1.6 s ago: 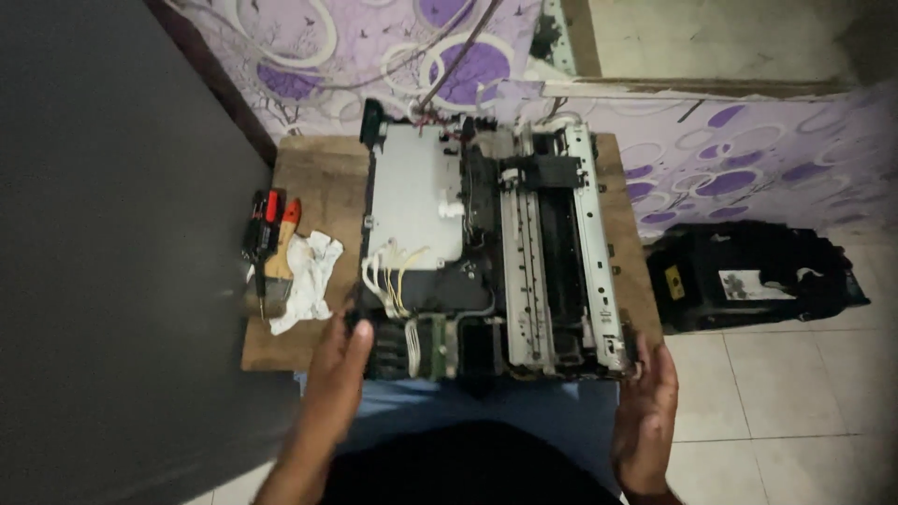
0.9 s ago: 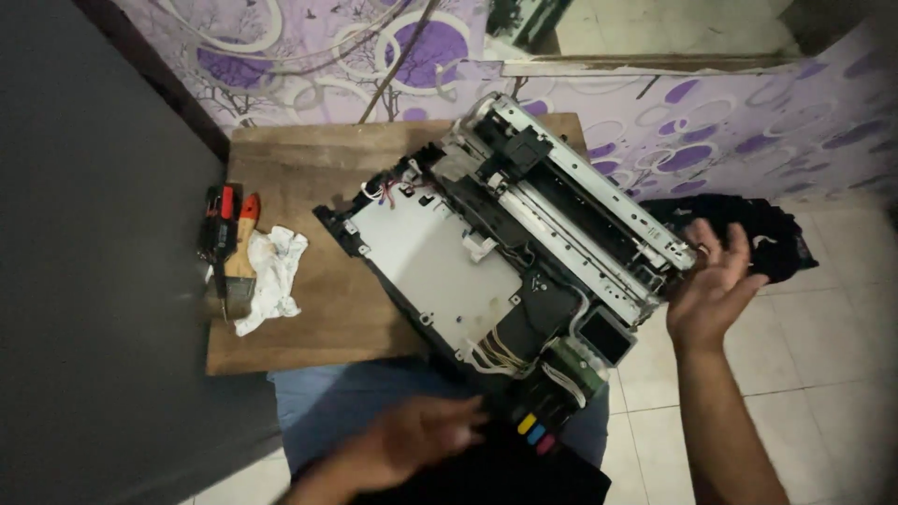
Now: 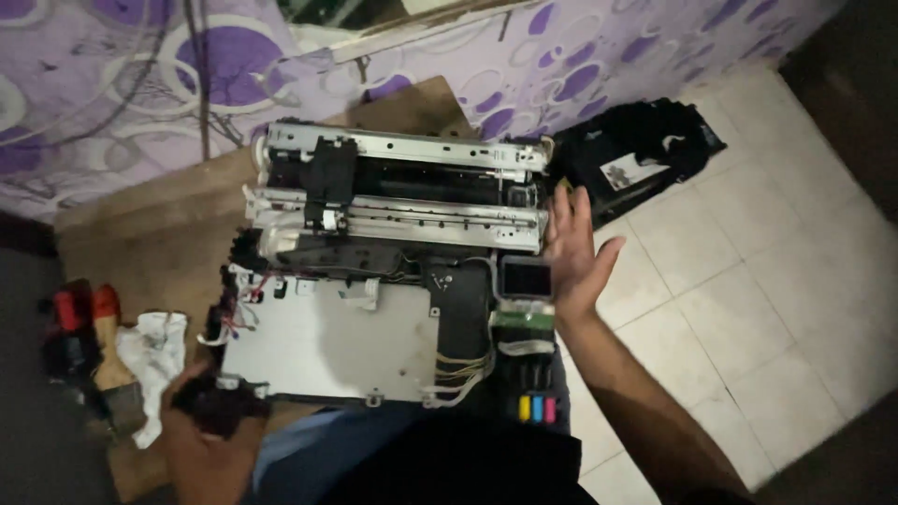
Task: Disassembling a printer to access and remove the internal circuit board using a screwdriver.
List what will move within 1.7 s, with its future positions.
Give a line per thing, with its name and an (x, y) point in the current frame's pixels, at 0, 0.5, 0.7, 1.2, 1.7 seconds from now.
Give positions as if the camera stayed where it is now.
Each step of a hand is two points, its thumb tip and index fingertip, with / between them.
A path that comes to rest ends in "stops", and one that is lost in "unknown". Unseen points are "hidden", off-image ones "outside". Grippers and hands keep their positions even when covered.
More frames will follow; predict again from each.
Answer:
open printer chassis: (393, 274) (352, 280) (349, 287) (345, 285) (340, 296)
left hand: (257, 417)/(202, 369) (263, 452)/(207, 435) (264, 463)/(194, 446) (278, 453)/(181, 421) outside/(175, 424)
right hand: (622, 243)/(572, 188) (555, 161)/(488, 129) (558, 160)/(483, 127) (549, 157)/(479, 121) (554, 171)/(521, 133)

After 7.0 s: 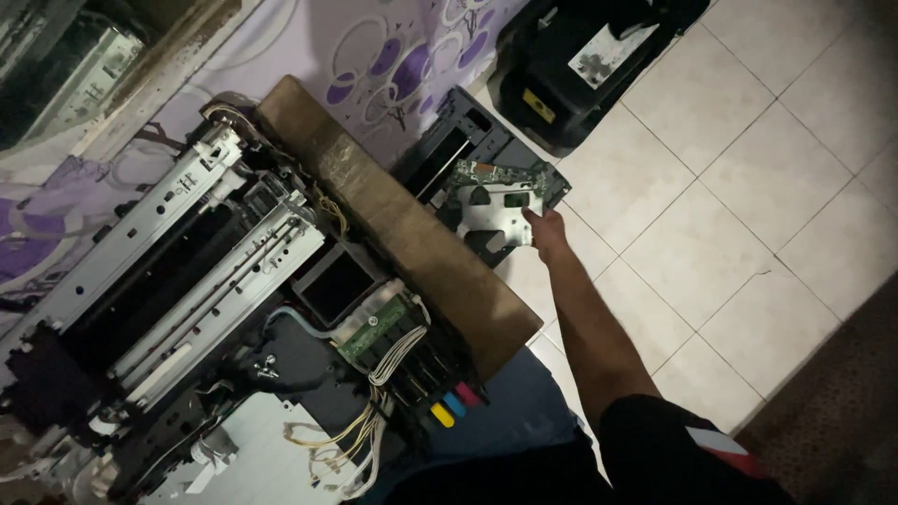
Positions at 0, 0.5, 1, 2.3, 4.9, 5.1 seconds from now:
green circuit board: (502, 180) (537, 134) (441, 199) (244, 470) (429, 446) (426, 445)
metal shield plate with cutouts: (497, 216) (545, 178) (521, 274) (362, 443) hidden hidden
white and yellow wire bundle: (344, 442) (344, 442) (344, 442) hidden (344, 428) (347, 411)
right hand: (522, 206)/(533, 208) (590, 156)/(608, 151) (611, 217)/(602, 231) (417, 403)/(388, 374) (337, 456)/(293, 449) (333, 436)/(317, 447)

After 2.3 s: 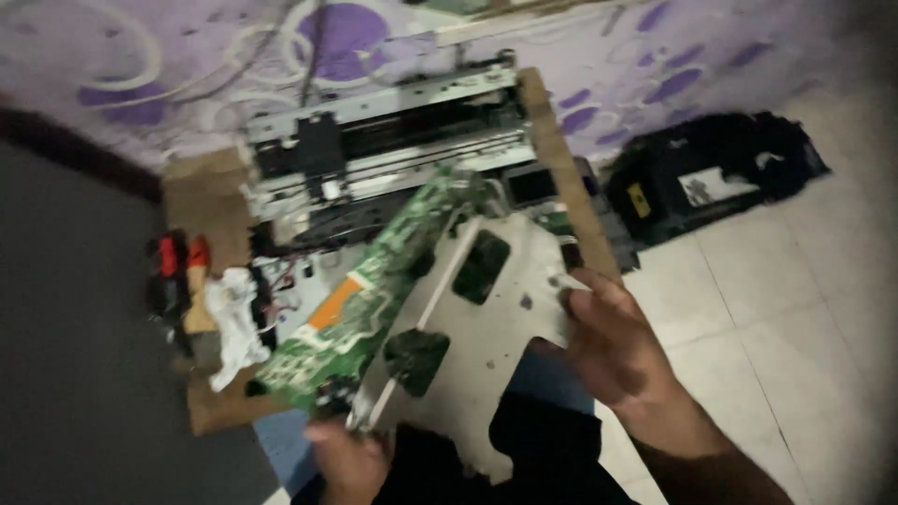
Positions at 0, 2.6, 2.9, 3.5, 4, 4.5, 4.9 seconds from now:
green circuit board: (372, 302) (447, 407) (457, 397) (401, 333) (386, 329) (374, 305) (372, 293)
white and yellow wire bundle: hidden (500, 297) (518, 283) hidden hidden hidden hidden
left hand: (352, 431)/(345, 408) (344, 444)/(365, 435) (375, 443)/(374, 421) (349, 375)/(362, 355) (313, 366)/(342, 338) (284, 360)/(286, 322) (294, 348)/(277, 313)
right hand: (581, 300)/(562, 275) (493, 309)/(467, 285) (510, 289)/(497, 289) (509, 357)/(478, 292) (499, 354)/(460, 316) (478, 350)/(463, 309) (468, 349)/(462, 298)

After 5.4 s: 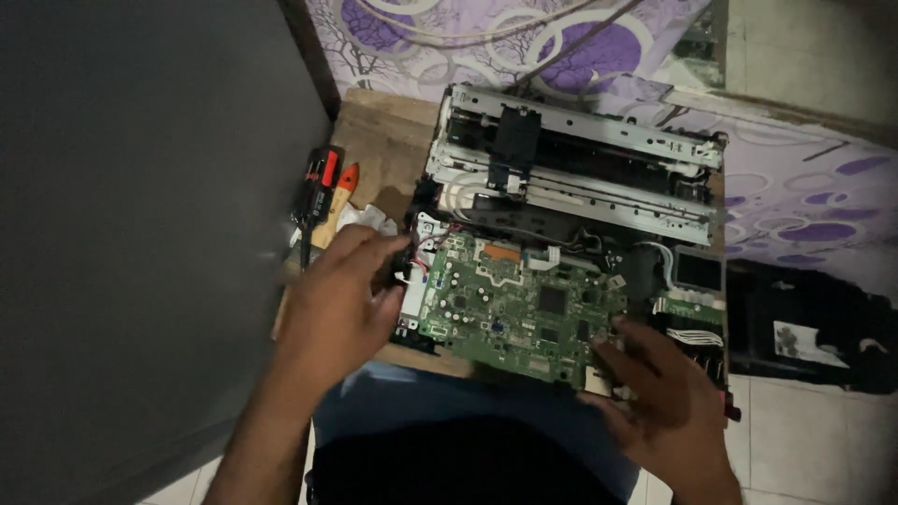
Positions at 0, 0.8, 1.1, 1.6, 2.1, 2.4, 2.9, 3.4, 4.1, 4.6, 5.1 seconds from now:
left hand: (393, 299)/(398, 246) (414, 253)/(421, 245) (407, 280)/(423, 264) (415, 272)/(420, 259) (416, 255)/(426, 232) (419, 261)/(426, 240) (409, 253)/(423, 244) (405, 250)/(420, 237) (405, 253)/(425, 240) (404, 259)/(428, 247) (409, 259)/(429, 249)
right hand: (585, 396)/(599, 350) (580, 397)/(595, 351) (583, 395)/(604, 347) (587, 391)/(605, 341) (584, 397)/(600, 354) (587, 399)/(598, 361) (602, 400)/(597, 369) (593, 399)/(595, 366) (590, 394)/(598, 359) (581, 402)/(592, 375) (576, 396)/(582, 364)

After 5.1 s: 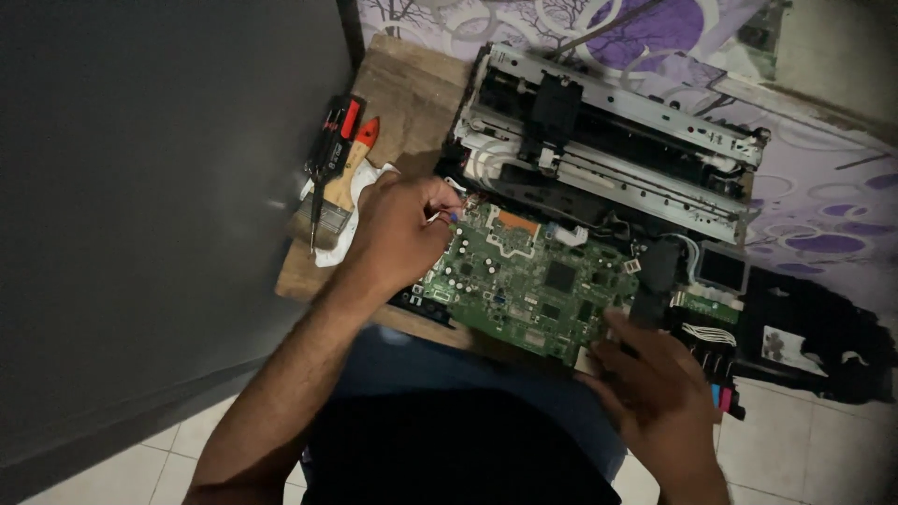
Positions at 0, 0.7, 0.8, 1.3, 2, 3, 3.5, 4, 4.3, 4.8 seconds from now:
white and yellow wire bundle: hidden (621, 370) (621, 370) (621, 370) (621, 370) (621, 370) (621, 370) (621, 370) (644, 347) (643, 344)
left hand: (433, 226)/(455, 218) (430, 252)/(424, 223) (423, 265)/(415, 255) (430, 287)/(426, 265) (433, 289)/(432, 267) (431, 293)/(428, 261) (538, 374)/(559, 336) (537, 390)/(580, 323) (541, 378)/(579, 323) (548, 379)/(584, 323)
right hand: (586, 382)/(596, 350) (584, 391)/(645, 312) (585, 392)/(643, 309) (589, 388)/(626, 314) (596, 395)/(624, 331) (596, 389)/(621, 339) (618, 399)/(672, 334) (640, 411)/(647, 342) (661, 366)/(666, 339) (655, 359)/(667, 337)

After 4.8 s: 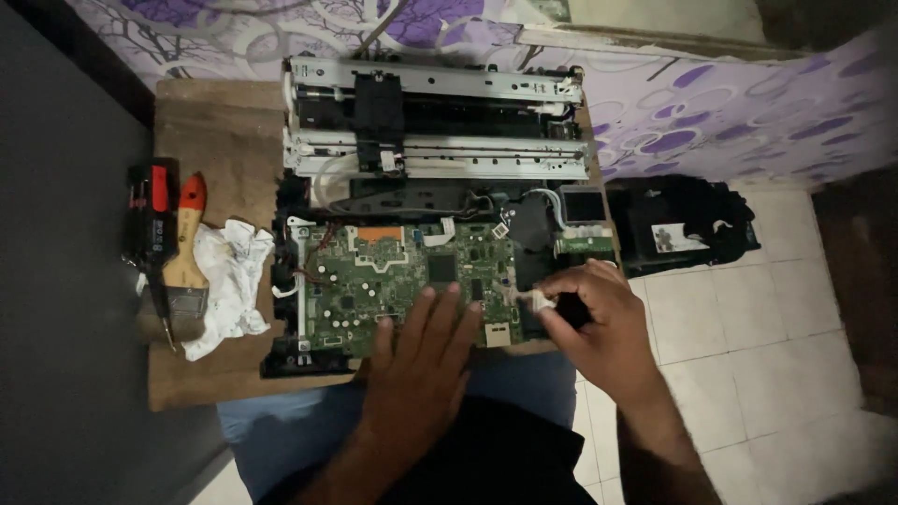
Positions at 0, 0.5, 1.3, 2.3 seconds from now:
white and yellow wire bundle: (536, 300) (534, 314) (543, 318) (577, 280)
right hand: (545, 316)/(547, 293) (542, 348)/(535, 319) (553, 336)/(538, 291) (578, 286)/(583, 247)

